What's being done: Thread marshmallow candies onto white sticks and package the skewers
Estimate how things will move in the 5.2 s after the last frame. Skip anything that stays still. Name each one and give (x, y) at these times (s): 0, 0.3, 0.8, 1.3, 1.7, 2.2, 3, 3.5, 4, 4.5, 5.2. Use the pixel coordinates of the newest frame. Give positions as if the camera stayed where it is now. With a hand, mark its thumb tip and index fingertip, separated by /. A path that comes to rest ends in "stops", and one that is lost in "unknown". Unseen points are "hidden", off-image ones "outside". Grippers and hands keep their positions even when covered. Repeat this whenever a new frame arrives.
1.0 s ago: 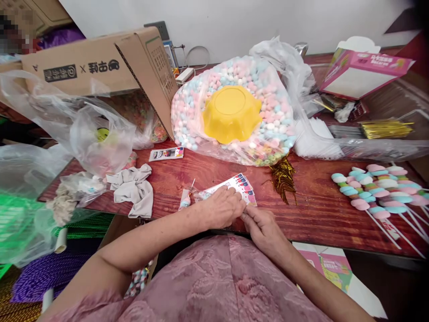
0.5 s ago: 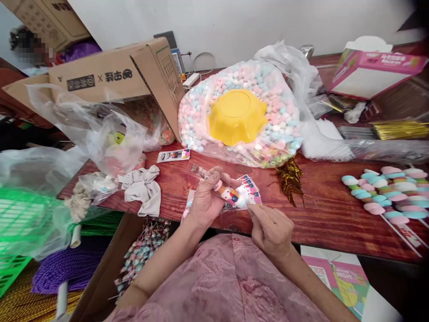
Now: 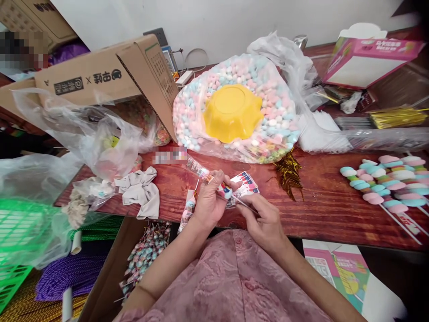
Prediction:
marshmallow skewer with blue bottom candy: (219, 186) (221, 188) (217, 193) (213, 191) (211, 187) (220, 175) (248, 231) (254, 226) (238, 179) (277, 186) (261, 181)
clear printed candy wrapper: (209, 177) (207, 181) (206, 185) (206, 185) (207, 183) (217, 170) (248, 231) (254, 226) (238, 175) (279, 181) (263, 177)
gold twist tie: hidden hidden hidden hidden hidden hidden hidden hidden (279, 181) (274, 190) (264, 207)
left hand: (225, 173)/(223, 179) (203, 163)/(208, 177) (201, 165)/(207, 184) (198, 161)/(207, 178) (204, 167)/(213, 183) (240, 184)/(243, 195) (238, 234)/(238, 239) (242, 228)/(244, 236) (238, 195)/(233, 204) (280, 203)/(270, 208) (256, 197)/(253, 205)
right hand: (242, 205)/(239, 205) (251, 205)/(248, 213) (240, 211)/(242, 223) (236, 221)/(233, 230) (234, 215)/(232, 222) (235, 198)/(235, 206) (256, 236)/(260, 237) (260, 231)/(259, 227) (282, 176)/(281, 180) (283, 199)/(280, 205) (269, 214)/(272, 215)

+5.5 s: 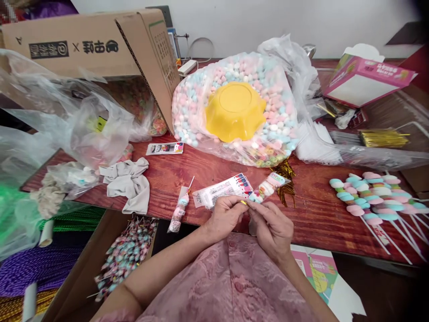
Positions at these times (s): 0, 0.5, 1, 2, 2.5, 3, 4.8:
marshmallow skewer with blue bottom candy: (263, 191) (262, 190) (278, 222) (279, 275) (260, 225) (248, 195) hidden
clear printed candy wrapper: (267, 187) (266, 187) (287, 224) (294, 285) (263, 228) (245, 196) hidden
gold twist tie: (244, 203) (250, 202) (254, 215) hidden hidden (252, 194) hidden
left hand: (252, 204)/(253, 212) (251, 204)/(251, 211) (256, 220)/(245, 231) (257, 261)/(253, 259) (251, 217)/(250, 221) unknown
right hand: (255, 213)/(247, 205) (252, 213)/(256, 202) (258, 218)/(257, 225) (272, 259)/(250, 255) (260, 201)/(257, 204) (252, 200)/(250, 208) (394, 216)/(395, 216)

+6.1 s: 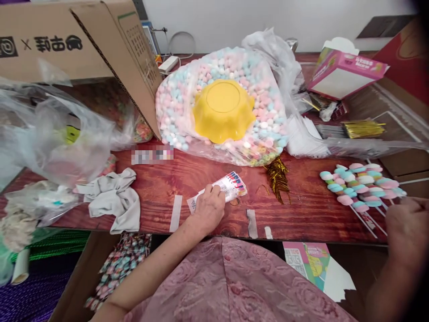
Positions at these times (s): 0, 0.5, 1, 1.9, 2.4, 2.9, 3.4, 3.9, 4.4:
marshmallow skewer with pink ends: (355, 191) hidden hidden (257, 218) (318, 231) (337, 210) (329, 206) (324, 206) (294, 203)
pink marshmallow: hidden hidden (310, 205) (310, 205) (310, 205) (310, 206) (306, 203) (307, 204) (278, 202)
clear printed candy wrapper: (216, 192) (216, 192) (221, 191) (225, 188) (226, 187) (227, 188) (227, 187) (226, 187) (225, 190)

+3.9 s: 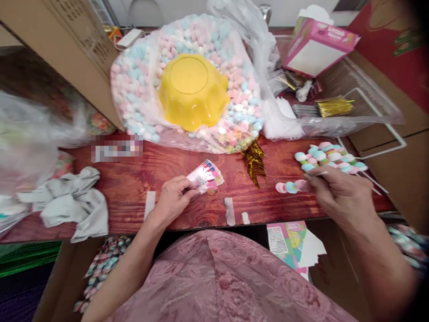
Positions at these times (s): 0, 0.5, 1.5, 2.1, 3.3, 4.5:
marshmallow skewer with pink ends: (294, 187) (266, 187) (215, 188) (205, 198) (197, 203) hidden
pink marshmallow: (280, 187) (253, 188) (201, 190) hidden hidden hidden
clear printed candy wrapper: (200, 178) (200, 180) (195, 184) (195, 190) (196, 197) hidden
left hand: (198, 191)/(197, 192) (198, 191)/(193, 193) (204, 198)/(201, 183) (210, 199)/(204, 200) (209, 191)/(204, 206) (210, 223)/(213, 229)

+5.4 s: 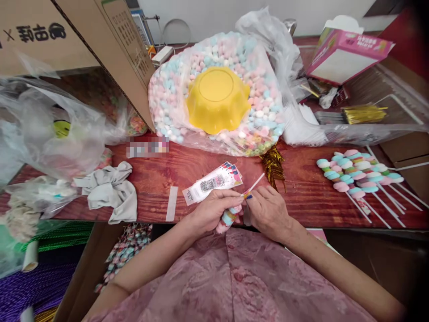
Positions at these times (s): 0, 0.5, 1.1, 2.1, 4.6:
marshmallow skewer with pink ends: (229, 216) (228, 222) (220, 218) (234, 217) hidden
clear printed candy wrapper: (229, 216) (228, 222) (220, 218) (236, 217) hidden
gold twist tie: (245, 196) (245, 213) (221, 196) (234, 208) hidden
left hand: (244, 201)/(242, 206) (241, 215)/(240, 220) (232, 202)/(227, 213) (241, 220)/(229, 230) (169, 228)/(172, 218)
right hand: (252, 198)/(249, 205) (242, 215)/(240, 215) (237, 206)/(223, 199) (237, 222)/(241, 224) (233, 218)/(225, 221)

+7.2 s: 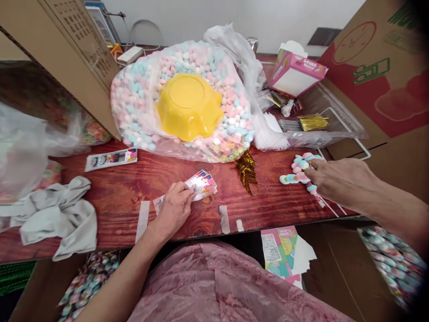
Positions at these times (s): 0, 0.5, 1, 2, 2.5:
marshmallow skewer with pink bottom candy: hidden (293, 176) (254, 190) (225, 194) (213, 198)

